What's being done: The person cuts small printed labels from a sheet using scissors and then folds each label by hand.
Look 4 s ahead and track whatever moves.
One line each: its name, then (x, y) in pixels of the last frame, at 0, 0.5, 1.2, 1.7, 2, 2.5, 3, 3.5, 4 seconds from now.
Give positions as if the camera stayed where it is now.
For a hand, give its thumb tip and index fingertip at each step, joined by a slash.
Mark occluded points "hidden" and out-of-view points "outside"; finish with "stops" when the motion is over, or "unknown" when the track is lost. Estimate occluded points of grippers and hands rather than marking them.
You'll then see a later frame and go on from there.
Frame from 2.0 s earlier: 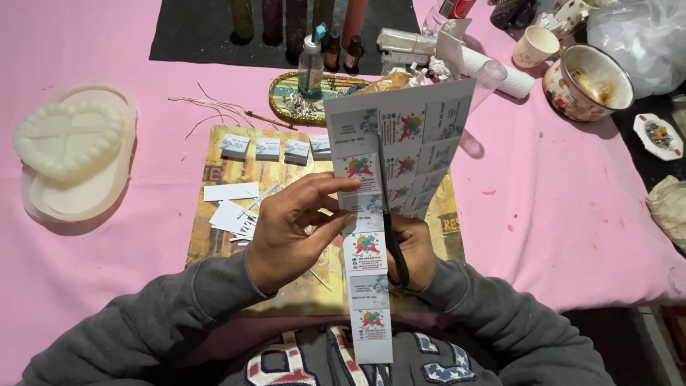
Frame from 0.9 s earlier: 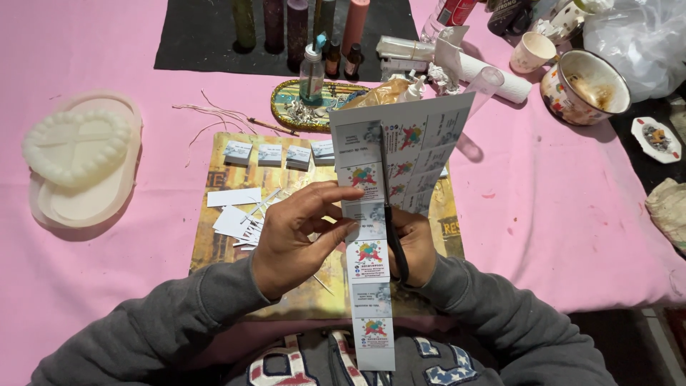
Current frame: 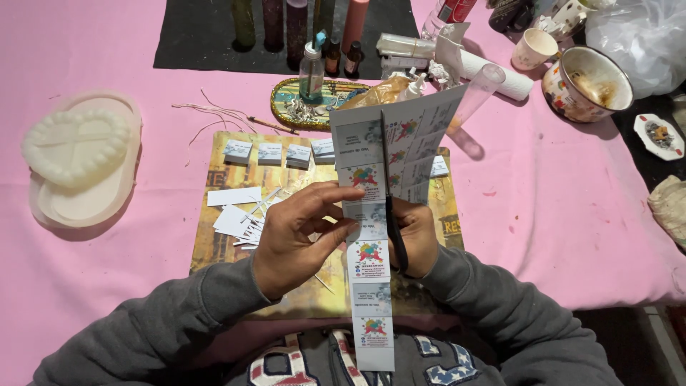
black-handled scissors: (391, 214) (396, 216) (416, 214) (396, 199) (354, 194) (345, 181) (356, 207) (410, 195) (406, 208)
narrow strip of printed labels: (367, 236) (371, 244) (374, 250) (244, 123) (169, 109) (113, 85) (129, 98) (277, 142) (300, 168)
printed label sheet: (418, 145) (420, 142) (385, 100) (336, 166) (312, 152) (311, 144) (307, 177) (336, 224) (336, 224)
left hand: (351, 229)/(361, 195) (353, 239)/(364, 203) (357, 249)/(369, 219) (249, 163)/(212, 113) (118, 111)/(47, 59) (7, 107)/(54, 88) (39, 99)/(35, 83) (259, 148)/(238, 79) (311, 164)/(313, 150)
right hand: (355, 244)/(354, 206) (362, 242)/(360, 214) (389, 228)/(384, 216) (368, 221)/(401, 182) (332, 226)/(364, 186) (324, 206)/(356, 171) (348, 232)/(360, 189) (382, 206)/(398, 173) (418, 246)/(378, 219)

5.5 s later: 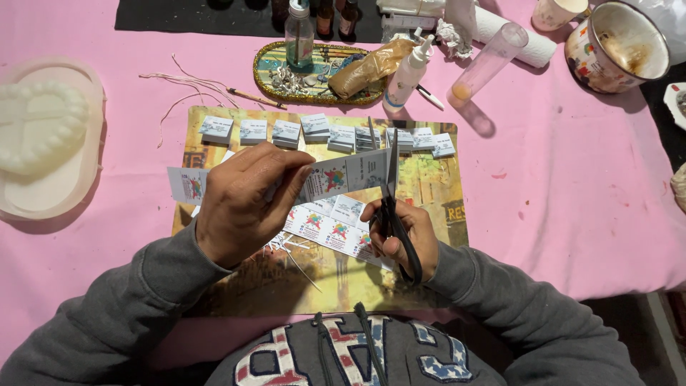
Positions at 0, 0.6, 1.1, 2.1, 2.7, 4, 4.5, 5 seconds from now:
black-handled scissors: (388, 202) (388, 201) (388, 200) (388, 200) (390, 202) (412, 207) (431, 155) (390, 195)
narrow strip of printed labels: (295, 180) (296, 180) (296, 181) (296, 181) (297, 183) (300, 192) (303, 194) (290, 140)
left hand: (307, 174)/(306, 162) (306, 175)/(308, 162) (304, 172)/(305, 160) (303, 170)/(304, 156) (303, 173)/(304, 159) (303, 177)/(305, 165) (319, 188)/(318, 173) (269, 142)/(270, 140)
right hand: (393, 248)/(367, 219) (392, 248)/(367, 220) (389, 244)/(371, 222) (382, 244)/(371, 227) (378, 247)/(373, 230) (397, 242)/(385, 228) (386, 189)/(401, 161) (412, 228)/(379, 189)

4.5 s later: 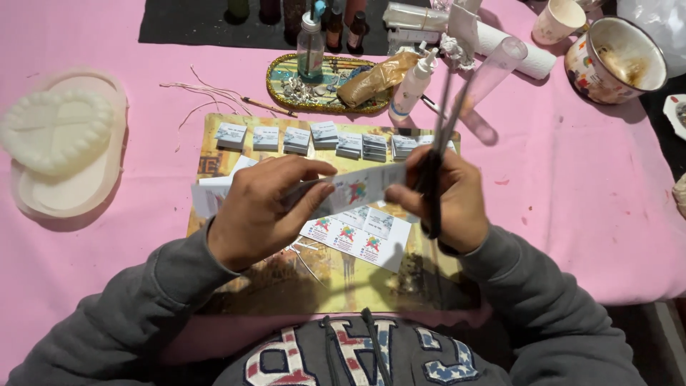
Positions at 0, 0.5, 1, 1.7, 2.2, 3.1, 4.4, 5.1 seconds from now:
black-handled scissors: (434, 161) (395, 199) (367, 218) (366, 218) (366, 217) (367, 217) (370, 223) (413, 202)
narrow strip of printed labels: (313, 196) (302, 145) (324, 189) (328, 192) (328, 191) (325, 190) (314, 200) (318, 223)
small printed label: hidden hidden hidden hidden hidden hidden (377, 161) (369, 200)
left hand: (328, 190)/(328, 176) (283, 146)/(284, 145) (318, 186)/(312, 187) (323, 188)/(316, 189) (322, 188)/(315, 189) (319, 186)/(313, 187) (323, 191)/(314, 196) (345, 220)/(338, 212)
right hand: (391, 193)/(405, 167) (416, 230)/(384, 194) (379, 262)/(356, 237) (377, 260)/(353, 239) (378, 261)/(354, 240) (367, 258)/(359, 243) (357, 265)/(363, 251) (373, 228)/(385, 203)

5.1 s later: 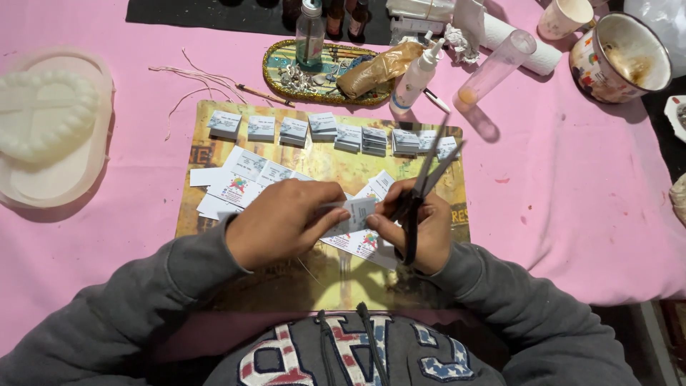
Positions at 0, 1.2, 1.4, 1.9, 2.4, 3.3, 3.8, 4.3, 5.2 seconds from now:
black-handled scissors: (415, 198) (360, 220) (360, 220) (359, 221) (360, 220) (362, 219) (362, 218) (366, 220) (464, 162)
narrow strip of printed labels: (316, 218) (339, 186) (339, 187) (341, 189) (341, 188) (338, 185) (338, 186) (329, 196) (359, 174)
left hand: (344, 216)/(337, 208) (329, 179)/(324, 177) (331, 180)/(327, 178) (333, 183)/(330, 180) (333, 183)/(329, 180) (331, 178)/(325, 178) (332, 177)/(326, 177) (331, 179)/(327, 180) (313, 179)/(307, 177)
right hand: (373, 224)/(386, 198) (368, 268)/(343, 241) (371, 261)/(344, 239) (371, 262)/(343, 239) (371, 261)/(345, 234) (364, 258)/(351, 246) (355, 257)/(351, 245) (351, 259)/(354, 248) (412, 183)/(429, 169)

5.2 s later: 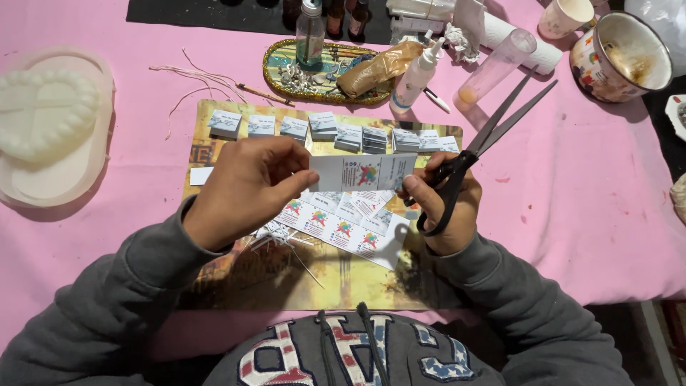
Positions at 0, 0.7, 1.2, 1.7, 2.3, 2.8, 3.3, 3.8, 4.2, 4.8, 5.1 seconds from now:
black-handled scissors: (464, 161) (425, 185) (381, 204) (377, 216) (375, 217) (376, 216) (376, 216) (377, 215) stops
narrow strip of printed labels: (359, 173) (343, 162) (327, 131) (343, 139) (345, 143) (345, 143) (345, 144) (340, 140) (339, 139) (346, 147) (352, 154)
left hand: (313, 178)/(307, 176) (340, 187)/(344, 169) (318, 168)/(310, 138) (330, 179)/(333, 150) (333, 182)/(336, 153) (332, 182)/(337, 153) (332, 182)/(337, 154) (331, 179)/(333, 151) (330, 180)/(332, 150) (336, 186)/(338, 157) (338, 192)/(344, 163)
right hand: (412, 182)/(429, 168) (379, 215)/(395, 198) (393, 239)/(361, 218) (387, 255)/(358, 220) (383, 255)/(357, 222) (384, 254)/(358, 221) (381, 252)/(356, 220) (375, 252)/(363, 236) (370, 250)/(364, 238) (367, 248)/(365, 240) (360, 243)/(364, 241)

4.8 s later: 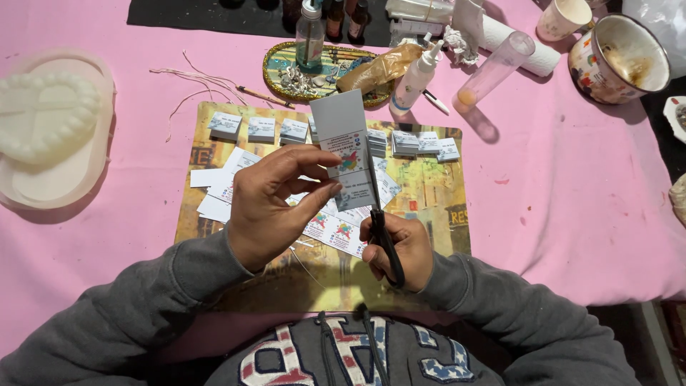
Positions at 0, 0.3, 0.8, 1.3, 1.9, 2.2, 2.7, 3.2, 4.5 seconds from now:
narrow strip of printed labels: (345, 150) (351, 158) (358, 166) (366, 177) (361, 175) (330, 153) (334, 176) stops
left hand: (336, 189)/(337, 160) (338, 195)/(343, 166) (343, 203)/(348, 174) (349, 211)/(356, 185) (341, 202)/(346, 180) (307, 163)/(305, 128) (314, 181)/(327, 157) (320, 186)/(333, 163) (320, 189)/(334, 163)

